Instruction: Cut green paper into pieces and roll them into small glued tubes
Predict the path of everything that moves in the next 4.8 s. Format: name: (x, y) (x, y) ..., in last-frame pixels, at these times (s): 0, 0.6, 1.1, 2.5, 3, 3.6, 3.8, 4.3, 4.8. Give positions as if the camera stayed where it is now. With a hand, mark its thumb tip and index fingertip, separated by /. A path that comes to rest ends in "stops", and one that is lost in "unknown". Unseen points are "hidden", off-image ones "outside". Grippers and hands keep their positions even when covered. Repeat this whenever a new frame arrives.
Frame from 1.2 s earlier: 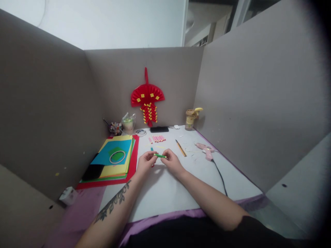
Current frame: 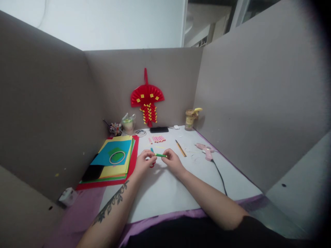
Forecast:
left hand: (155, 157)/(154, 158) (158, 159)/(152, 151) (154, 154)/(152, 153) (156, 158)/(154, 156) (155, 157)/(154, 155) (156, 158)/(155, 155) (156, 158)/(154, 152) (155, 157)/(151, 149) (153, 155)/(154, 156)
right hand: (163, 158)/(164, 156) (163, 158)/(164, 156) (162, 158)/(164, 151) (165, 153)/(162, 154) (179, 143)/(180, 147) (164, 154)/(163, 152) (161, 159)/(161, 157) (165, 152)/(166, 152) (164, 154)/(165, 153)

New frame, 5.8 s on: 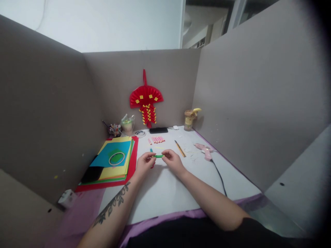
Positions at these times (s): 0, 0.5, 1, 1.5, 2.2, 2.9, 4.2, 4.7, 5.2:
left hand: (156, 158)/(155, 155) (156, 159)/(155, 156) (156, 157)/(155, 157) (155, 158)/(154, 157) (156, 158)/(154, 153) (159, 161)/(159, 154) (160, 163)/(162, 160) (154, 156)/(152, 151) (152, 155)/(148, 153)
right hand: (163, 157)/(163, 154) (163, 157)/(164, 154) (164, 156)/(164, 154) (164, 157)/(164, 150) (162, 160)/(163, 158) (163, 157)/(162, 156) (167, 152)/(168, 157) (163, 158)/(163, 162) (161, 162)/(161, 163)

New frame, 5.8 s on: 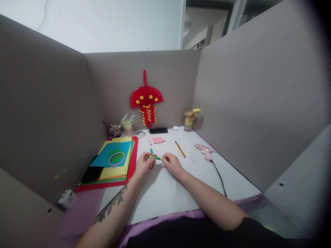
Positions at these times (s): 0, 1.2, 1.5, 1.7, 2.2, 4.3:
green paper tube: (156, 158) (157, 158) (154, 155) (154, 156) (157, 157) (165, 140)
right hand: (163, 159)/(164, 162) (164, 158)/(165, 160) (168, 155)/(168, 157) (168, 155)/(169, 157) (162, 159)/(161, 159) (170, 143)/(162, 138)

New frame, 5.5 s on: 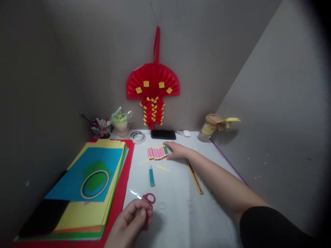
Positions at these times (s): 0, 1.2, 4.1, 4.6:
green paper square: hidden hidden (153, 205) (136, 188)
left hand: (148, 207)/(149, 210) (180, 238)/(188, 239) (144, 202)/(142, 203) (130, 190)/(126, 193)
right hand: (167, 160)/(164, 144) (168, 158)/(165, 145) (177, 205)/(185, 181) outside

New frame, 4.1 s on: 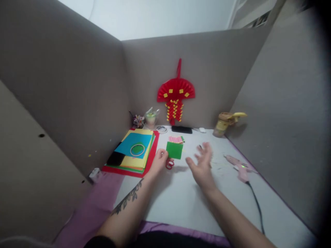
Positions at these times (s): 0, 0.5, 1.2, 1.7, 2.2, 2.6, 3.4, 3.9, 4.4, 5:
green paper square: (174, 150) (166, 147) (176, 151) (197, 150) (186, 166) (182, 166) (178, 167) stops
red-handled scissors: (169, 163) (169, 163) (169, 163) (169, 163) (170, 165) (166, 156) (154, 155) (153, 154) (161, 151) (161, 151)
small teal utility knife: (172, 151) (172, 151) (172, 151) (172, 151) (172, 151) (172, 151) (163, 151) (162, 151) (161, 152) (157, 151)
thin white tape roll: (138, 149) (138, 149) (138, 149) (138, 149) (138, 149) (138, 149) (138, 149) (138, 149) (137, 150) (140, 142)
left hand: (169, 150)/(167, 154) (160, 148)/(157, 152) (169, 152)/(165, 155) (215, 221)/(216, 194) (172, 169)/(173, 165) (169, 163)/(170, 156) (155, 159)/(157, 157) (153, 155)/(155, 153) (141, 153)/(141, 151) (139, 144)/(140, 146)
right hand: (188, 156)/(195, 147) (181, 178)/(176, 183) (190, 152)/(191, 146) (199, 150)/(201, 148) (186, 164)/(187, 154) (183, 163)/(183, 154) (160, 153)/(160, 151) (162, 165)/(160, 160) (171, 164)/(169, 155) unknown

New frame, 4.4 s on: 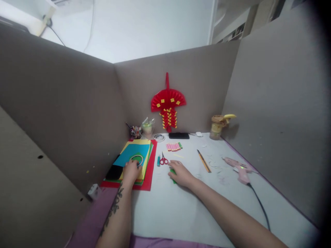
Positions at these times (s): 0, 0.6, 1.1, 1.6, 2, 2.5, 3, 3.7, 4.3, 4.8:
red-handled scissors: (164, 160) (164, 160) (164, 160) (164, 160) (157, 159) (152, 162) (147, 165) stops
small teal utility knife: (159, 161) (155, 161) (152, 161) (150, 163) (151, 163) (153, 161) (164, 158) (166, 155) (132, 154) (132, 154)
thin white tape roll: (136, 161) (138, 153) (134, 155) (134, 158) (134, 157) (145, 154) (166, 167) (158, 161) (160, 160) (172, 163)
left hand: (140, 164)/(139, 163) (136, 156)/(138, 157) (129, 157)/(130, 157) (129, 159)/(130, 158) (129, 158)/(130, 158) (147, 158)/(149, 155) (169, 173)/(173, 173) (163, 169)/(165, 166) (163, 170)/(165, 165) (167, 174)/(171, 169)

